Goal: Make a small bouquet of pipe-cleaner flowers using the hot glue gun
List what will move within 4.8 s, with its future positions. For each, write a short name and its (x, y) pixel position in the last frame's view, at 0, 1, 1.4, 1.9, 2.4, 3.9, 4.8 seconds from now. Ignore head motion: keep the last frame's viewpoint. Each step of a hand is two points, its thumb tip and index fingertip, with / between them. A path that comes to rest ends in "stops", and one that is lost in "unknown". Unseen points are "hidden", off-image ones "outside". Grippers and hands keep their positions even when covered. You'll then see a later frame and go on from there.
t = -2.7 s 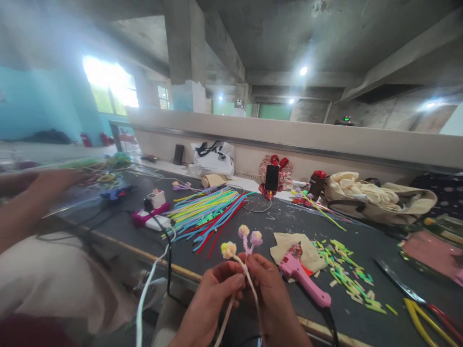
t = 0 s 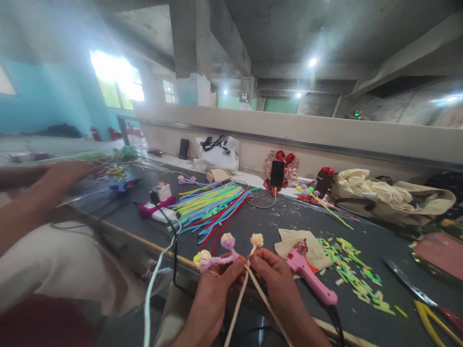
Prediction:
pipe-cleaner flower bouquet: (237, 260) (233, 260) (232, 255) (235, 247) (237, 250) (242, 253) (246, 256)
left hand: (246, 260)/(246, 268) (243, 262)/(241, 260) (241, 255)/(240, 251) (244, 248)/(245, 250) (243, 246)/(241, 251) (248, 255)/(256, 264) (251, 258)/(255, 261)
right hand: (250, 258)/(251, 270) (251, 262)/(248, 266) (247, 252)/(247, 257) (251, 252)/(250, 260) (255, 261)/(249, 263) (254, 256)/(250, 261) (255, 261)/(255, 264)

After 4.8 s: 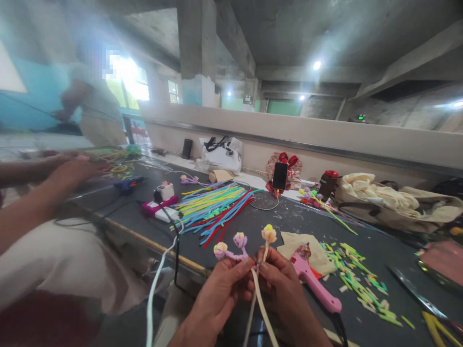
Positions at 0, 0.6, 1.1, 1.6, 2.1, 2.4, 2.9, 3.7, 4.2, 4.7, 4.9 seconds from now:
pipe-cleaner flower bouquet: (249, 258) (245, 253) (246, 256) (245, 256) (241, 252) (243, 256) (242, 252) (239, 257) (239, 259) (238, 256) (237, 255)
left hand: (255, 260)/(258, 264) (249, 255)/(250, 259) (252, 261)/(255, 270) (250, 258)/(253, 266) (253, 260)/(249, 260) (254, 267)/(253, 265) (250, 258)/(250, 259) (252, 264)/(255, 263) (252, 275)/(253, 263) (253, 267)/(254, 262) (252, 263)/(251, 260)
right hand: (258, 264)/(258, 267) (255, 270)/(254, 279) (258, 272)/(256, 281) (257, 269)/(254, 274) (253, 262)/(253, 273) (256, 273)/(257, 282) (263, 269)/(259, 270) (261, 283)/(252, 280) (260, 289)/(249, 280) (263, 282)/(253, 280) (256, 280)/(257, 277)

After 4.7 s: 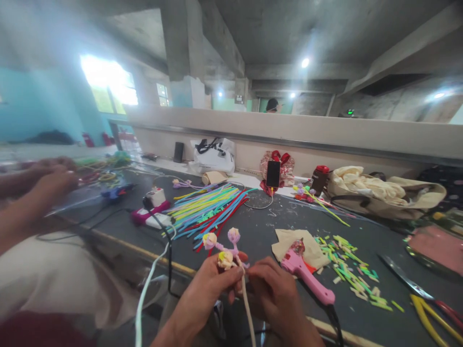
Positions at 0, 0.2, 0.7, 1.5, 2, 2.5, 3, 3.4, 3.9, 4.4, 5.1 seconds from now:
pipe-cleaner flower bouquet: (231, 257) (230, 256) (229, 256) (227, 258) (230, 259) (230, 258) (239, 251) (248, 245) (254, 241) (254, 244) (255, 263)
left hand: (245, 268)/(247, 262) (244, 264)/(244, 261) (243, 264)/(241, 263) (244, 269)/(239, 268) (245, 278)/(238, 280) (247, 273)/(241, 277) (249, 270)/(246, 273) (246, 269)/(246, 263) (253, 259)/(254, 259) (249, 256)/(247, 262) (247, 273)/(249, 281)
right hand: (256, 282)/(247, 281) (250, 280)/(251, 277) (249, 277)/(244, 276) (248, 271)/(252, 282) (246, 285)/(248, 290) (251, 276)/(251, 283) (247, 276)/(249, 288) (249, 267)/(248, 274) (252, 257)/(254, 265) (253, 264)/(249, 267) (269, 259)/(263, 267)

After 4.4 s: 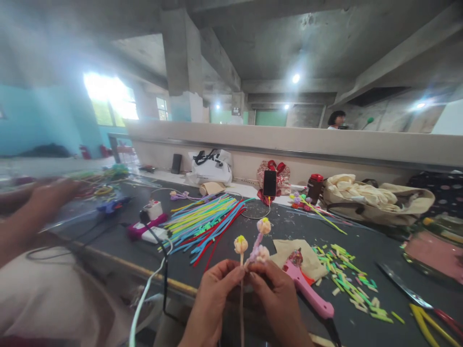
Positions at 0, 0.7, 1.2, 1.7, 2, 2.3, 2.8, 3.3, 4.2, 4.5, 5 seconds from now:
pipe-cleaner flower bouquet: (251, 256) (253, 276) (246, 247) (255, 257) (271, 308) (240, 247) (244, 248) (233, 257) (225, 254) (241, 262) (242, 260)
left hand: (246, 269)/(244, 275) (245, 287)/(247, 295) (240, 262)/(238, 271) (243, 269)/(244, 275) (249, 299)/(250, 306) (231, 262)/(229, 272) (237, 265)/(235, 266) (237, 268)/(241, 272) (234, 264)/(234, 271) (246, 277)/(244, 289) (245, 275)/(240, 288)
right hand: (250, 277)/(247, 281) (265, 271)/(260, 279) (250, 276)/(249, 291) (261, 296)/(254, 293) (254, 284)/(256, 288) (239, 264)/(232, 273) (239, 259)/(236, 268) (239, 270)/(246, 279) (251, 288)/(253, 301) (251, 278)/(252, 290) (251, 276)/(250, 285)

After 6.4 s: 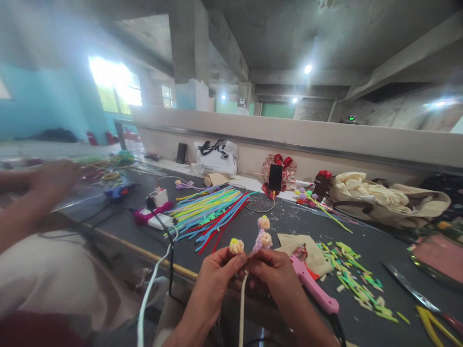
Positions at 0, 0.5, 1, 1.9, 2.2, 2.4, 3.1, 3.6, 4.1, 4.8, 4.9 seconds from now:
pipe-cleaner flower bouquet: (251, 251) (252, 250) (248, 247) (242, 247) (239, 251) (238, 250) (235, 254) (238, 249) (241, 252) (247, 253) (247, 255)
left hand: (248, 255)/(248, 259) (249, 256)/(247, 261) (252, 263)/(248, 254) (246, 262)/(244, 263) (245, 270)/(243, 270) (242, 266)/(240, 268) (236, 265)/(235, 265) (237, 265)/(237, 264) (239, 266)/(237, 267) (241, 273)/(241, 276) (241, 272)/(240, 277)
right hand: (246, 261)/(245, 271) (247, 258)/(247, 267) (246, 253)/(245, 255) (243, 256)/(246, 260) (240, 257)/(247, 265) (239, 257)/(246, 265) (238, 256)/(242, 264) (238, 255)/(241, 262) (241, 260)/(240, 255) (245, 256)/(240, 257) (245, 257)/(242, 257)

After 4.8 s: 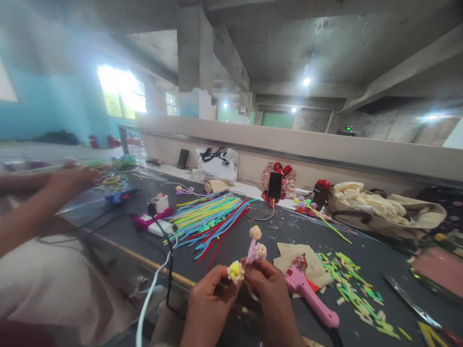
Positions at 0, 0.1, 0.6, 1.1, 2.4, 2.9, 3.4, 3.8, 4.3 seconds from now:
pipe-cleaner flower bouquet: (247, 262) (248, 264) (249, 262) (247, 257) (237, 272) (236, 275) (245, 277) (240, 278) (249, 285)
left hand: (242, 282)/(241, 286) (241, 281)/(241, 286) (244, 274)/(241, 280) (246, 273)/(242, 275) (236, 279)/(228, 291) (239, 288)/(235, 294) (241, 287)/(240, 293) (236, 287)/(233, 295) (233, 296)/(234, 291)
right hand: (245, 265)/(241, 266) (245, 266)/(242, 266) (249, 266)/(243, 271) (250, 256)/(242, 260) (250, 309)/(246, 318) (252, 306)/(251, 317) (269, 317)/(259, 319) (264, 328)/(254, 330) (260, 312)/(257, 315)

